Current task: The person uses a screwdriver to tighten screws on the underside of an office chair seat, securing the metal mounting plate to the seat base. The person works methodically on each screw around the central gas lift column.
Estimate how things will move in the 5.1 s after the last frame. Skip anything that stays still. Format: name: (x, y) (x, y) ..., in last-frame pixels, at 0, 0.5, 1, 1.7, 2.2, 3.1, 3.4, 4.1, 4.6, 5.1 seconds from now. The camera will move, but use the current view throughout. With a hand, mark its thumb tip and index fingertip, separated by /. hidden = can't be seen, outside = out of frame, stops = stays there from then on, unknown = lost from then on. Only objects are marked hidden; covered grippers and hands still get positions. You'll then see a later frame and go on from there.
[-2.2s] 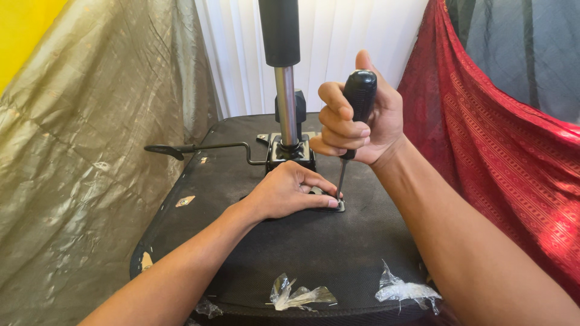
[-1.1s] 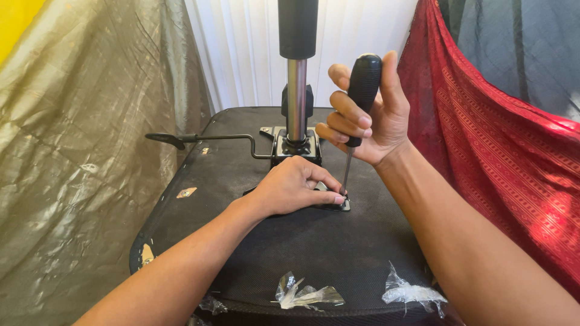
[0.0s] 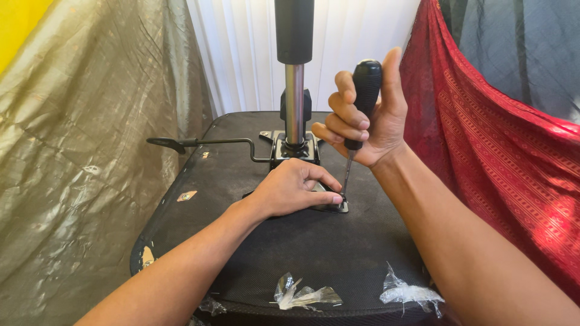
black-handled screwdriver: (359, 122) (351, 117) (382, 112) (372, 123) (364, 123) (473, 129) (482, 140) (513, 150) (508, 156) (506, 156)
left hand: (337, 201)/(338, 191) (332, 201)/(333, 192) (337, 197)/(341, 191) (334, 175)/(331, 179) (315, 141)/(307, 168) (403, 139)/(386, 160) (421, 150)/(419, 168) (454, 202)/(454, 211) (450, 239)/(453, 232) (449, 240)/(452, 236)
right hand: (399, 54)/(356, 106) (389, 48)/(342, 83) (419, 50)/(380, 75) (404, 58)/(364, 87) (401, 56)/(350, 94) (537, 54)/(455, 88) (545, 86)/(464, 110) outside/(506, 122) (513, 113)/(507, 127) (515, 110)/(503, 129)

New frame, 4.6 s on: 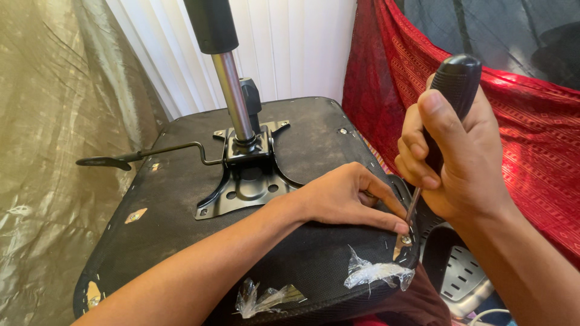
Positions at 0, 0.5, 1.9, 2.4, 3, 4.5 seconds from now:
black-handled screwdriver: (437, 140) (434, 141) (431, 150) (424, 146) (420, 155) (422, 145)
left hand: (399, 230)/(405, 222) (399, 231)/(405, 225) (401, 240)/(401, 234) (381, 171)/(386, 187) (393, 236)/(399, 229) (400, 227)/(409, 222)
right hand: (434, 93)/(434, 108) (434, 91)/(429, 111) (506, 85)/(420, 109) (488, 90)/(401, 113) (475, 95)/(401, 138) (473, 82)/(383, 122)

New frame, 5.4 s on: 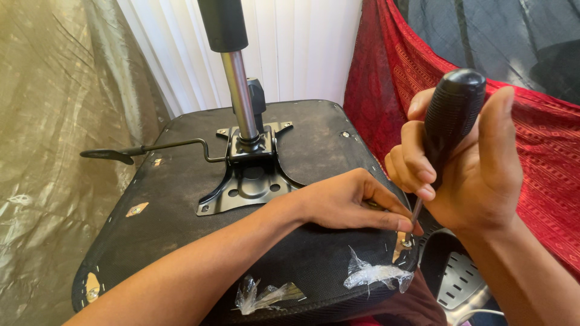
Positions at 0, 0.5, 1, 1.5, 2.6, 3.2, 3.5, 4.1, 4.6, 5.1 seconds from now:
black-handled screwdriver: (439, 151) (446, 153) (443, 152) (441, 151) (434, 149) (432, 145) (439, 145) (432, 150) (425, 157) (430, 150)
left hand: (406, 230)/(415, 231) (405, 232)/(416, 228) (407, 235)/(415, 231) (405, 238)/(412, 235) (403, 228)/(410, 221) (407, 225)/(408, 217) (409, 225)/(414, 216) (408, 231)/(411, 220) (406, 233)/(408, 224) (409, 232)/(411, 219)
right hand: (514, 92)/(417, 121) (517, 85)/(426, 140) (514, 84)/(421, 135) (521, 94)/(419, 119) (496, 81)/(403, 114) (504, 82)/(409, 107) (497, 77)/(418, 119) (491, 86)/(400, 113) (488, 93)/(402, 123) (491, 99)/(411, 119)

